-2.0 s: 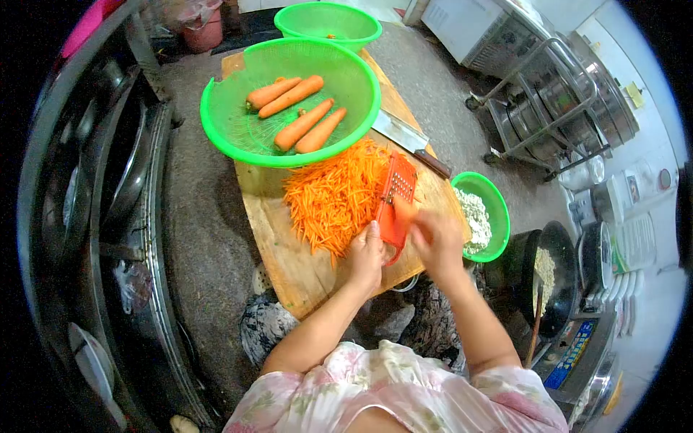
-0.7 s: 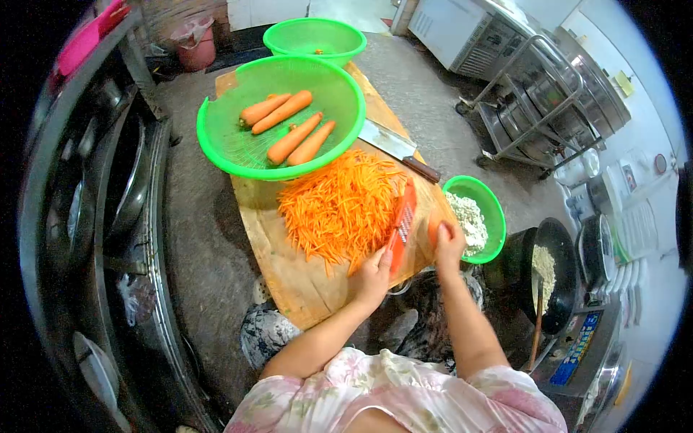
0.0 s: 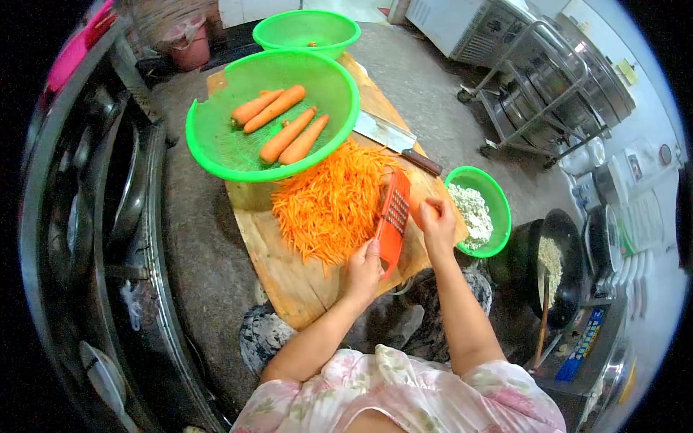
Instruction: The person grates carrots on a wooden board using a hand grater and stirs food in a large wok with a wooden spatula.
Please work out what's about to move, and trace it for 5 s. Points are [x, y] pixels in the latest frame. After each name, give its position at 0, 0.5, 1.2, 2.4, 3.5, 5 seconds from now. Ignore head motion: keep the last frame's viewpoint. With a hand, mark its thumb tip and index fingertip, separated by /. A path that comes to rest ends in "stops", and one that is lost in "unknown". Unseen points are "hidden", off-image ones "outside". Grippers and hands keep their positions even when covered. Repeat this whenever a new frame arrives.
orange-red plastic hand grater: [392, 222] [399, 250] [385, 236] [397, 239] [397, 242] [390, 238]
short carrot piece: [424, 212] [414, 198] [398, 227] [411, 197] stops
long wooden-handled spatula: [544, 314] [544, 314] [544, 314] [544, 314] [596, 310] [543, 327]
left hand: [372, 240]/[383, 248] [369, 254]/[374, 270] [363, 250]/[369, 267] [363, 247]/[368, 265] [375, 261]/[366, 245] [366, 265]/[359, 252]
right hand: [424, 205]/[427, 202] [411, 192]/[417, 190] [396, 226]/[401, 226] [437, 203]/[451, 190] [629, 316]/[630, 310] [510, 365]/[518, 363]

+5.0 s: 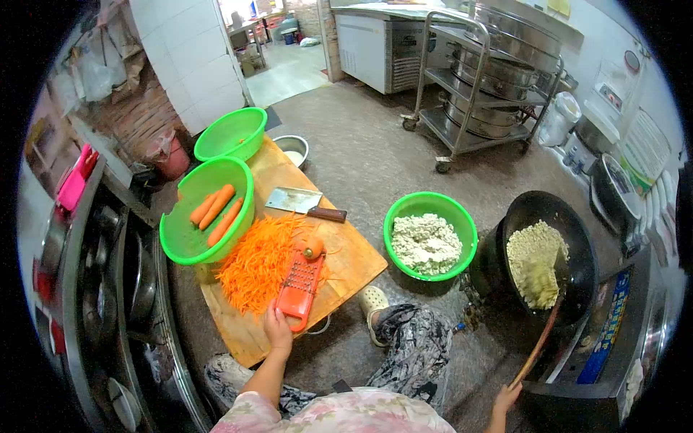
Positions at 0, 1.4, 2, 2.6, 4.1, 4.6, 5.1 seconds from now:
long wooden-handled spatula: [545, 330] [547, 304] [539, 318] [584, 287] [570, 318] [555, 283] [547, 328]
right hand: [505, 385]/[516, 380] [541, 333]/[548, 325] [538, 363]/[547, 352] [632, 269]/[631, 278] [560, 334]/[559, 336] [557, 340]/[565, 320] [535, 380]/[543, 367]

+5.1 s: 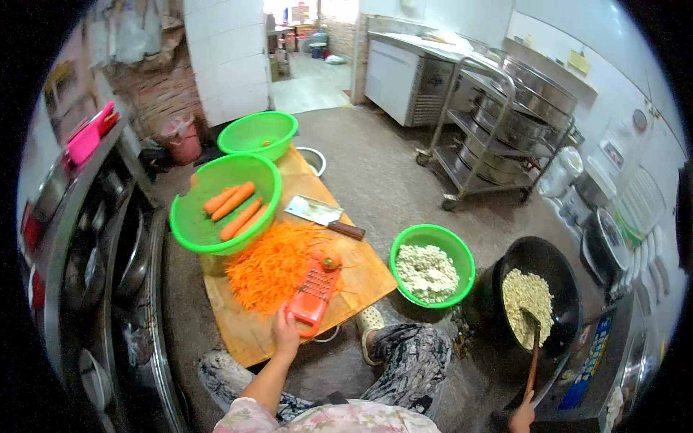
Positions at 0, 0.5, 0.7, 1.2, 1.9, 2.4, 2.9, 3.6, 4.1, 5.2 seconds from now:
orange-red plastic hand grater: [314, 293] [314, 294] [315, 296] [315, 295] [305, 292] [284, 283] [299, 279] [293, 285] [292, 287] [263, 276]
short carrot piece: [330, 261] [330, 261] [330, 261] [330, 261] [330, 261] [322, 244] [316, 290] [321, 262] [319, 269] hidden
left hand: [290, 314]/[284, 303] [292, 319]/[283, 304] [292, 322]/[282, 308] [293, 324]/[284, 311] [286, 302]/[287, 304] [267, 297]/[267, 301] [288, 296]/[290, 306] [282, 296]/[284, 305] [281, 297]/[285, 306] [253, 300]/[257, 311]

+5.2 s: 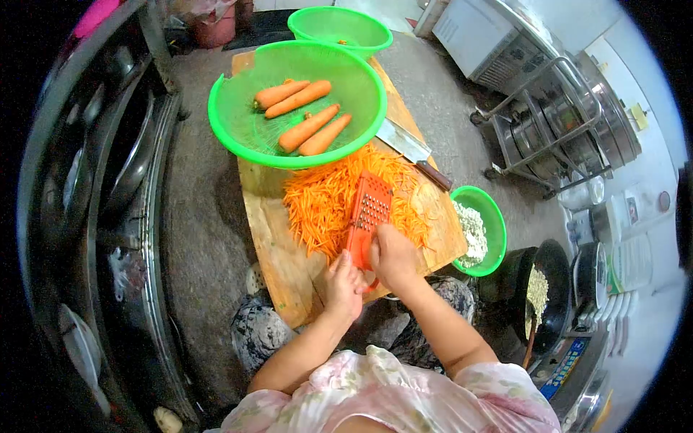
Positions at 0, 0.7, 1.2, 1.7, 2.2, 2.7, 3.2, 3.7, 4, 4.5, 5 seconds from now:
orange-red plastic hand grater: [366, 222] [359, 234] [359, 236] [391, 248] [398, 261] [392, 256] stops
short carrot piece: hidden hidden hidden [411, 204] [417, 242] [407, 236] [400, 254] [399, 255] [404, 241] [407, 216] [403, 227]
left hand: [344, 251]/[348, 268] [340, 255]/[346, 272] [340, 254]/[346, 271] [359, 265]/[363, 282] [369, 267]/[376, 280] [366, 265]/[373, 276] [365, 264]/[370, 277] [364, 264]/[369, 277] [365, 263]/[369, 277] [362, 265]/[366, 278] [363, 263]/[370, 273]
right hand: [377, 238]/[379, 235] [371, 214]/[375, 211] [373, 219]/[374, 209] [407, 203]/[414, 200] [420, 247]/[425, 243] [406, 239]/[412, 234] [400, 261]/[402, 255] [393, 263]/[399, 255] [399, 241]/[406, 237] [412, 215]/[411, 210] [406, 232]/[410, 225]

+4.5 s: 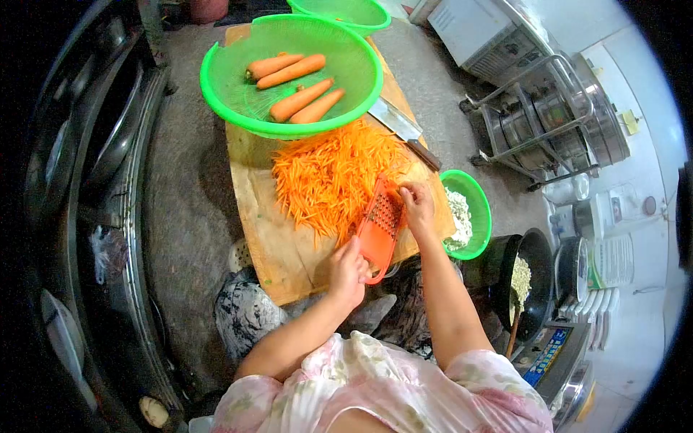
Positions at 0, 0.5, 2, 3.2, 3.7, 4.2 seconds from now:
short carrot piece: [397, 192] [394, 203] [392, 220] [395, 232] hidden hidden
left hand: [354, 238]/[358, 251] [355, 236]/[361, 247] [356, 236]/[358, 252] [353, 237]/[357, 251] [354, 238]/[358, 251] [362, 239]/[373, 247]
right hand: [403, 190]/[403, 186] [397, 207]/[401, 201] [392, 218]/[397, 216] [399, 237]/[396, 231] [402, 152]/[404, 153] [290, 101]/[279, 90]

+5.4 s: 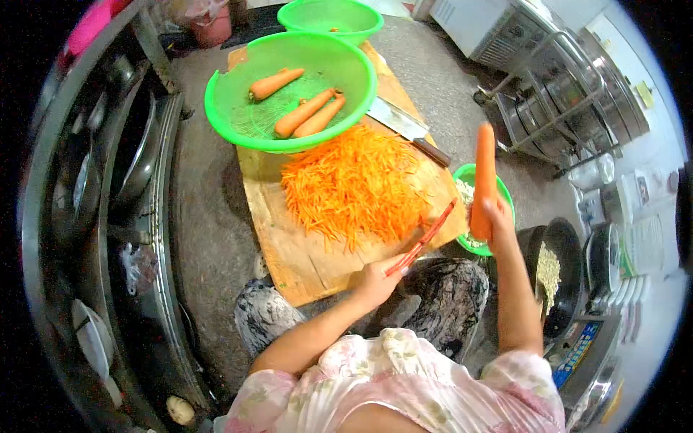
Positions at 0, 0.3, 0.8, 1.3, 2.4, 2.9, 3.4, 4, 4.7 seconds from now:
orange-red plastic hand grater: [423, 238] [425, 223] [396, 186] [462, 226] [416, 223] [402, 223] [408, 229] [408, 224] [405, 231]
long whole carrot: [484, 182] [507, 264] [511, 276] [514, 273] [450, 275] [426, 198] [421, 198] [411, 247] [417, 201]
left hand: [407, 268]/[409, 253] [407, 250]/[407, 236] [382, 205]/[376, 194] [443, 249]/[441, 239] [403, 237]/[404, 237] [393, 234]/[398, 232] [401, 244]/[407, 240] [400, 240]/[406, 238] [395, 244]/[401, 240]
right hand: [485, 200]/[478, 195] [512, 279]/[497, 273] [512, 294]/[501, 285] [516, 292]/[505, 282] [456, 293]/[462, 276] [430, 208]/[435, 199] [427, 212]/[432, 204] [425, 267]/[429, 255] [419, 208]/[427, 203]

